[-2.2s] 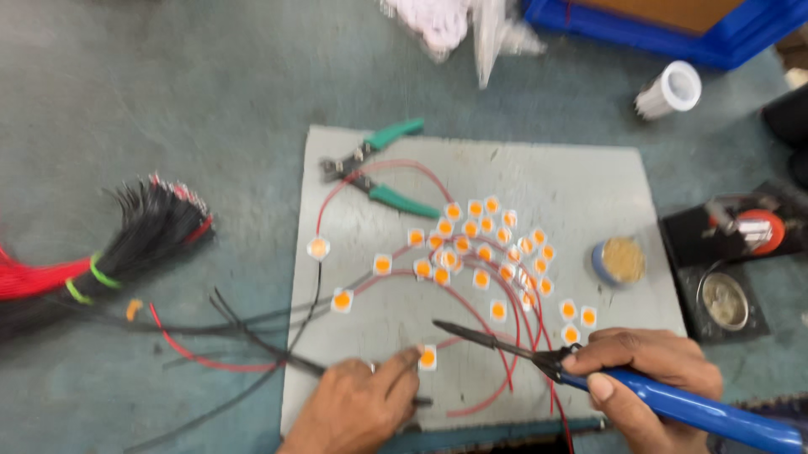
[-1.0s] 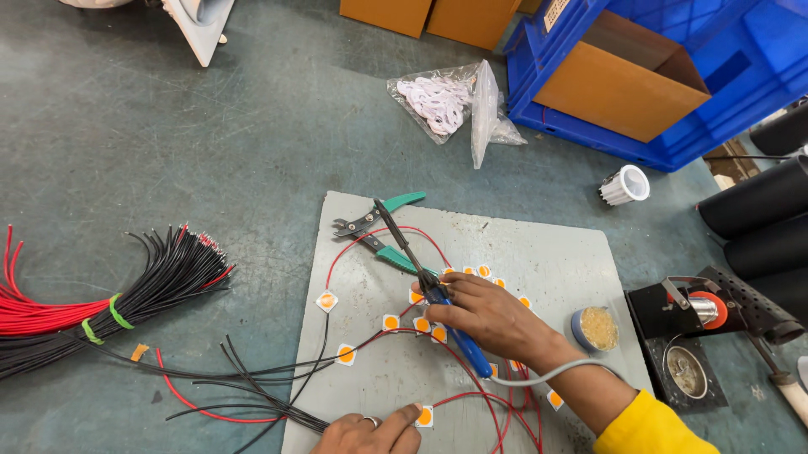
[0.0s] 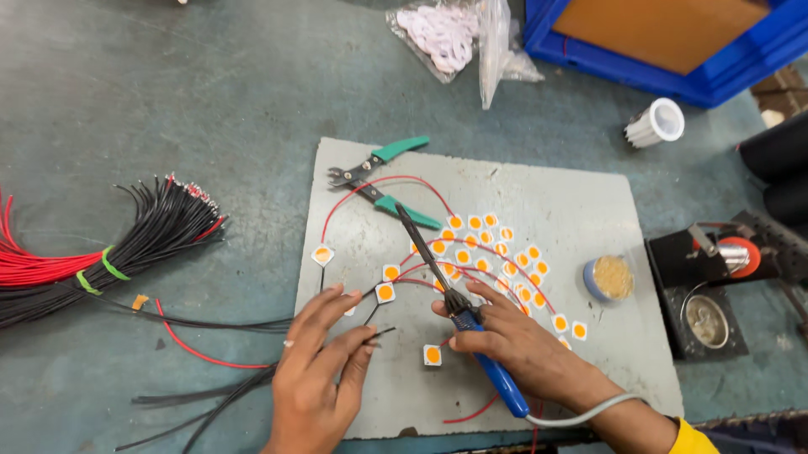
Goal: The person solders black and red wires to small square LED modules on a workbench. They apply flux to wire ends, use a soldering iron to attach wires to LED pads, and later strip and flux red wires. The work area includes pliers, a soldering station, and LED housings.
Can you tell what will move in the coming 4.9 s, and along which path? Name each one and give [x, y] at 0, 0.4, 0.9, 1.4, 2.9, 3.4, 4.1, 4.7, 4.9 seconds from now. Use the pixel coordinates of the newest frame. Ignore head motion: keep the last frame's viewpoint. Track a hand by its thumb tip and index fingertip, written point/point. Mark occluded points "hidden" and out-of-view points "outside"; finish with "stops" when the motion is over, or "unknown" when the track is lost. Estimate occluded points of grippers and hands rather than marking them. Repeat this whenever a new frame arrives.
blue soldering iron: [470, 328] [468, 350] [539, 361] [570, 427] [549, 420] [605, 405] [478, 284] [615, 238] [537, 308]
small bunch of black wires: [252, 381] [274, 389] [270, 389] [272, 386] [271, 381] [278, 385] [275, 378] [260, 366] [244, 389]
square LED module with wire: [348, 306] [332, 313] stops
square LED module with wire: [432, 356] [426, 368] [422, 374] [422, 371] [419, 367] [412, 370] [403, 367] [360, 290] [350, 281]
square LED module with wire: hidden hidden hidden hidden hidden hidden hidden [501, 229] [429, 343]
square LED module with wire: hidden hidden hidden hidden hidden hidden hidden [523, 236] [446, 341]
left hand: [365, 348]/[360, 333] [401, 414]/[398, 398] [397, 424]/[392, 400] [401, 423]/[394, 398] [396, 418]/[390, 397] [382, 410]/[384, 393] [376, 393]/[362, 391] [356, 336]/[347, 317] [339, 337]/[340, 322]
right hand: [470, 350]/[458, 342] [467, 373]/[454, 362] [514, 384]/[517, 348] [560, 444]/[552, 416] [538, 434]/[531, 411] [595, 417]/[582, 392] [472, 303]/[463, 274] [558, 257]/[602, 242] [510, 335]/[525, 312]

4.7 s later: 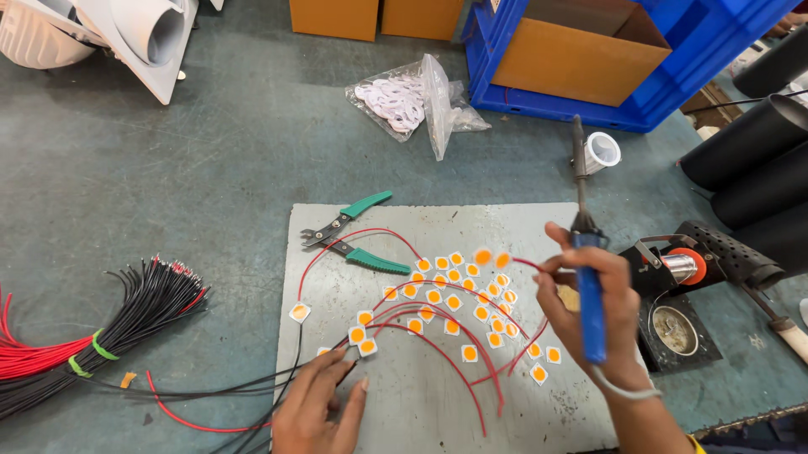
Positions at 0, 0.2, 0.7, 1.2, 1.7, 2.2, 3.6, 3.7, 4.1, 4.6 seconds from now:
blue soldering iron: [587, 252] [528, 330] [468, 366] [531, 381] outside outside outside outside [463, 403] [453, 417]
small bunch of black wires: [263, 425] [247, 449] [263, 436] [262, 434] [267, 436] [267, 440] [267, 438] [266, 439] [266, 438] outside
square LED module with wire: [482, 257] [428, 378] [406, 420] [407, 425] [407, 427] [408, 428] [405, 429] [406, 429] [407, 428] [351, 348]
square LED module with wire: [502, 261] [444, 374] [419, 411] [418, 415] [418, 415] [418, 415] [418, 415] [418, 415] [418, 415] [417, 427]
left hand: [358, 382]/[348, 363] [339, 384]/[338, 368] outside/[387, 439] outside/[377, 450] outside outside outside outside outside [351, 411]/[350, 386]
right hand: [540, 277]/[575, 258] [507, 360]/[516, 335] [471, 402]/[456, 382] [515, 414]/[511, 373] outside outside outside outside [449, 436]/[442, 416] [437, 443]/[435, 431]

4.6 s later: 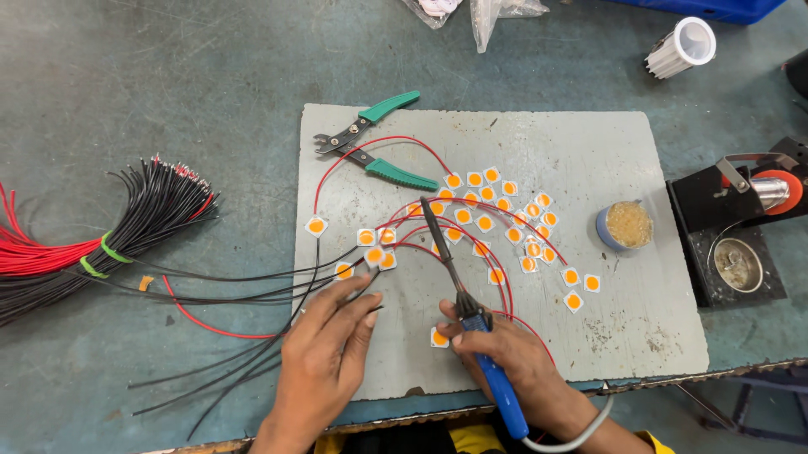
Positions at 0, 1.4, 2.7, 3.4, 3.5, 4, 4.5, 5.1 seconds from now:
blue soldering iron: [477, 330] [475, 329] [583, 401] [581, 407] [575, 407] [564, 411] [598, 402] [614, 326]
square LED module with wire: [439, 337] [439, 341] [444, 352] [443, 354] [442, 353] [441, 354] [438, 356] [372, 297]
left hand: [373, 317]/[373, 294] [423, 370]/[415, 361] [420, 388]/[414, 371] [419, 390]/[414, 374] [420, 389]/[414, 373] [419, 389]/[412, 378] [415, 390]/[412, 376] [366, 325]/[300, 285]
right hand: [458, 352]/[458, 341] [454, 347]/[460, 335] [576, 417]/[575, 394] [568, 428]/[565, 403] [565, 428]/[565, 405] [552, 432]/[547, 408] [592, 420]/[587, 396] [616, 319]/[614, 311]

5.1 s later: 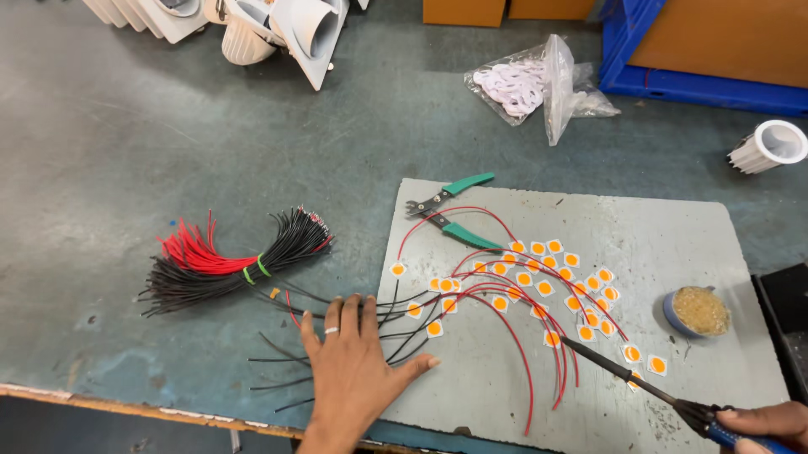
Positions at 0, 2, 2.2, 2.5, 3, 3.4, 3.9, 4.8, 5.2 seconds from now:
blue soldering iron: [726, 431] hidden outside outside outside hidden hidden hidden hidden
tied bundle of black and red wires: [255, 269] [282, 260] [290, 277] [298, 293] [309, 313] [415, 383] [408, 390] [391, 380] [400, 379]
left hand: [425, 356]/[372, 305] [322, 252]/[308, 240] unknown
right hand: [728, 422]/[724, 413] outside outside outside outside [572, 423]/[571, 403] [432, 409]/[413, 393] [442, 396]/[422, 385] [445, 390]/[432, 385]

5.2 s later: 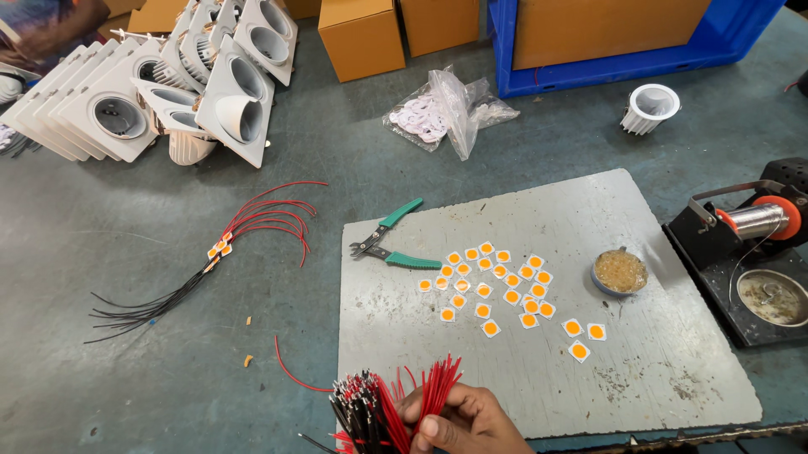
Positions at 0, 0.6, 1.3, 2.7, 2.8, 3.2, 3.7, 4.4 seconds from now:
tied bundle of black and red wires: [371, 420] [386, 419] [377, 423] [345, 416] [306, 400] [253, 383] stops
bunch of red wires: [436, 393] [444, 386] [444, 393] hidden hidden [437, 359] [462, 378] [485, 392]
left hand: [427, 414]/[440, 389] [435, 416]/[448, 389] [436, 410]/[448, 382] [373, 406]/[352, 378] [342, 401]/[319, 371] [433, 389]/[388, 313] [457, 395]/[468, 382] [481, 398]/[484, 376]
right hand: [426, 418]/[415, 415] [440, 403]/[419, 406] [436, 407]/[421, 412] unknown

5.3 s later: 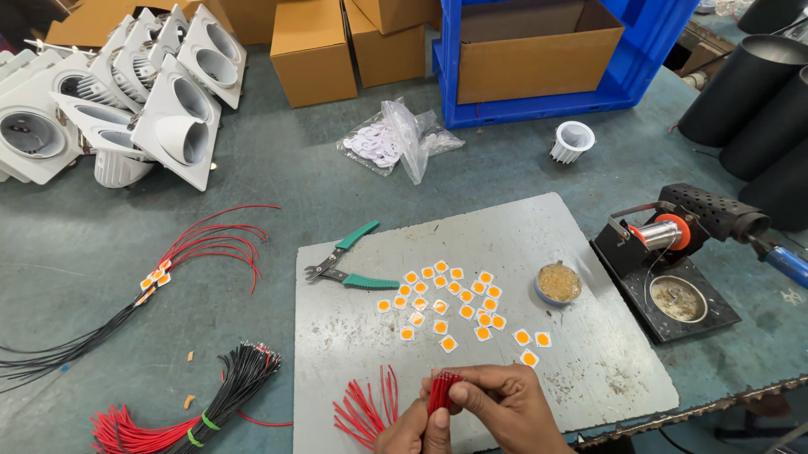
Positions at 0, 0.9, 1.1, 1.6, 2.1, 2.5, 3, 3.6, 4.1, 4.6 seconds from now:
green-handled wire stripper: [341, 264] [341, 264] [333, 263] [347, 207] outside outside outside outside outside outside
bunch of red wires: [439, 404] [339, 439] [372, 447] [382, 445] outside outside outside stops
left hand: [440, 406]/[442, 387] [360, 430]/[367, 437] [377, 433]/[388, 441] [391, 432]/[401, 433] [416, 439]/[417, 436] outside/[415, 441] [413, 450]/[412, 441] [411, 450]/[411, 444] [412, 444]/[404, 433] [411, 440]/[404, 427]
right hand: [455, 389]/[440, 375] [313, 311]/[294, 224] [305, 328]/[264, 249] [330, 231]/[289, 190] outside/[479, 436] outside outside outside outside outside

